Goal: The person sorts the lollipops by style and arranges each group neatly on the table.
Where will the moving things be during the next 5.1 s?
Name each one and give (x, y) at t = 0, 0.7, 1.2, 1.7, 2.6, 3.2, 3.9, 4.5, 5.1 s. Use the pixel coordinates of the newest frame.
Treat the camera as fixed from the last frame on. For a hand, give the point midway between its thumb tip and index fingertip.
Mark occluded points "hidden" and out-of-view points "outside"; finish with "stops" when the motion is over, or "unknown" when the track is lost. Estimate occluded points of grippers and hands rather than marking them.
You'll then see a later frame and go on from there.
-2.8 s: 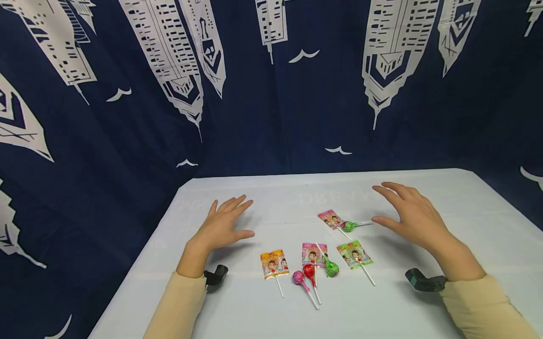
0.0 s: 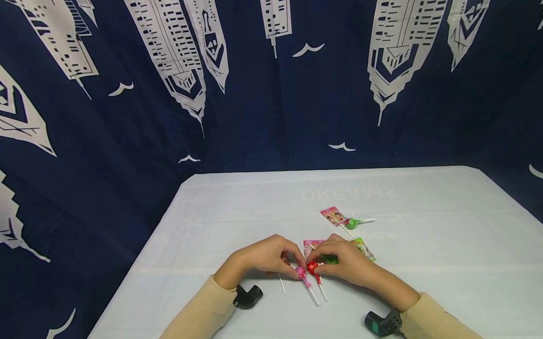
pink round lollipop: (301, 273) (291, 255) (275, 227) (263, 204) (269, 202) stops
red round lollipop: (313, 268) (313, 269) (314, 269) (313, 269) (313, 268) (313, 269) (313, 269) (314, 270) (315, 249)
left hand: (307, 274) (296, 255) (281, 226) (271, 204) (275, 199) stops
right hand: (316, 266) (316, 267) (317, 267) (317, 267) (317, 267) (317, 267) (317, 267) (317, 270) (319, 248)

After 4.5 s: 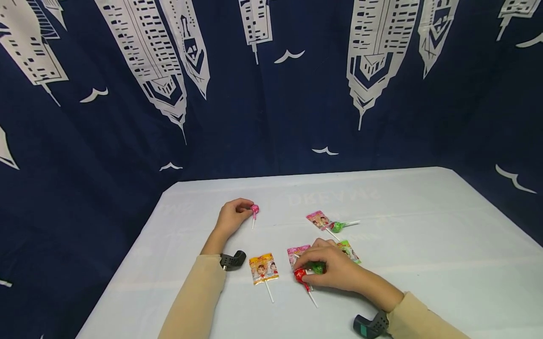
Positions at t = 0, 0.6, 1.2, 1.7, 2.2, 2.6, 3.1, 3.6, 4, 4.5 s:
red round lollipop: (300, 275) (301, 254) (256, 244) (256, 242) (264, 226) (269, 213) (267, 209) stops
right hand: (303, 275) (305, 253) (290, 246) (261, 245) (269, 227) (273, 212) (272, 207) stops

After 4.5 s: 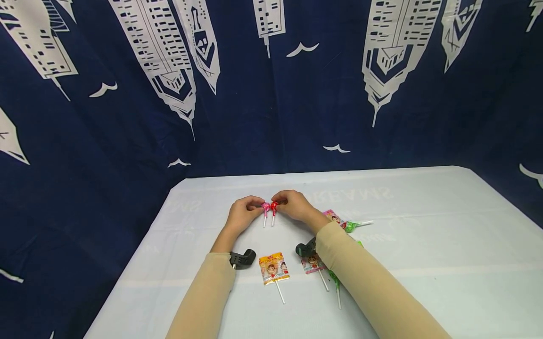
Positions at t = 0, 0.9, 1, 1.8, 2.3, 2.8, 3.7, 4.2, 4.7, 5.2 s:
green round lollipop: (333, 277) (333, 277) (333, 277) (333, 277) (333, 277) (333, 277) (335, 272) (335, 272) (335, 267) (332, 246)
right hand: (280, 204) (292, 196) (296, 196) (334, 219) (341, 244) (337, 262) (339, 270) (339, 270) (338, 265) (337, 245)

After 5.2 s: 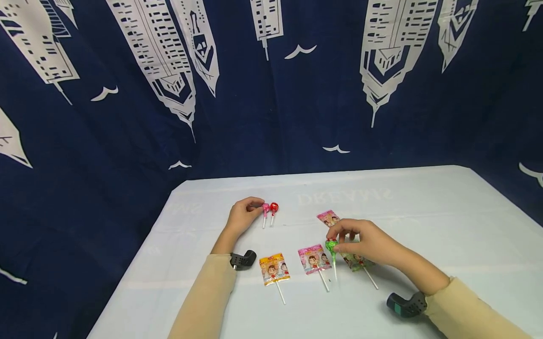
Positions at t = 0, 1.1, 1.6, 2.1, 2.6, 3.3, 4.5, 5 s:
green round lollipop: (331, 246) (301, 206) (292, 205) (287, 207) stops
right hand: (337, 245) (305, 203) (296, 203) (292, 205) (290, 205) (286, 205) (290, 203) (293, 203)

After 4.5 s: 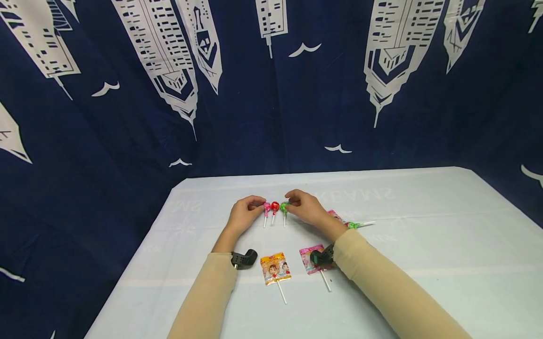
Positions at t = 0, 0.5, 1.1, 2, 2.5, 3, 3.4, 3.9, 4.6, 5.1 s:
green round lollipop: (353, 226) (353, 226) (353, 226) (353, 226) (353, 226) (350, 228) (350, 228) (351, 225) (344, 213) (329, 205)
right hand: (291, 202) (295, 203) (317, 207) (352, 213) (355, 219) (353, 225) (353, 226) (354, 222) (346, 210) (330, 203)

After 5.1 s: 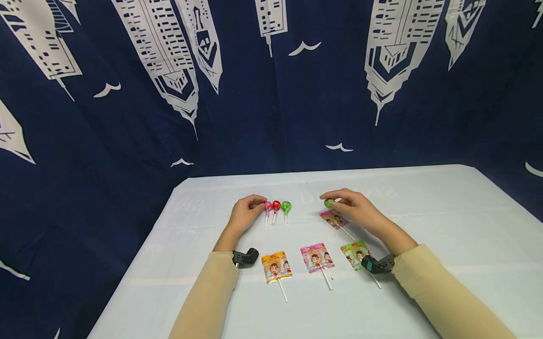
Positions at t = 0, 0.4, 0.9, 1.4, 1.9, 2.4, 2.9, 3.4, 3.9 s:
green round lollipop: (330, 203) (314, 201) (301, 202) (299, 205) stops
right hand: (331, 202) (316, 199) (305, 199) (303, 202) (300, 203) (299, 203) (300, 201) (302, 201) (312, 203)

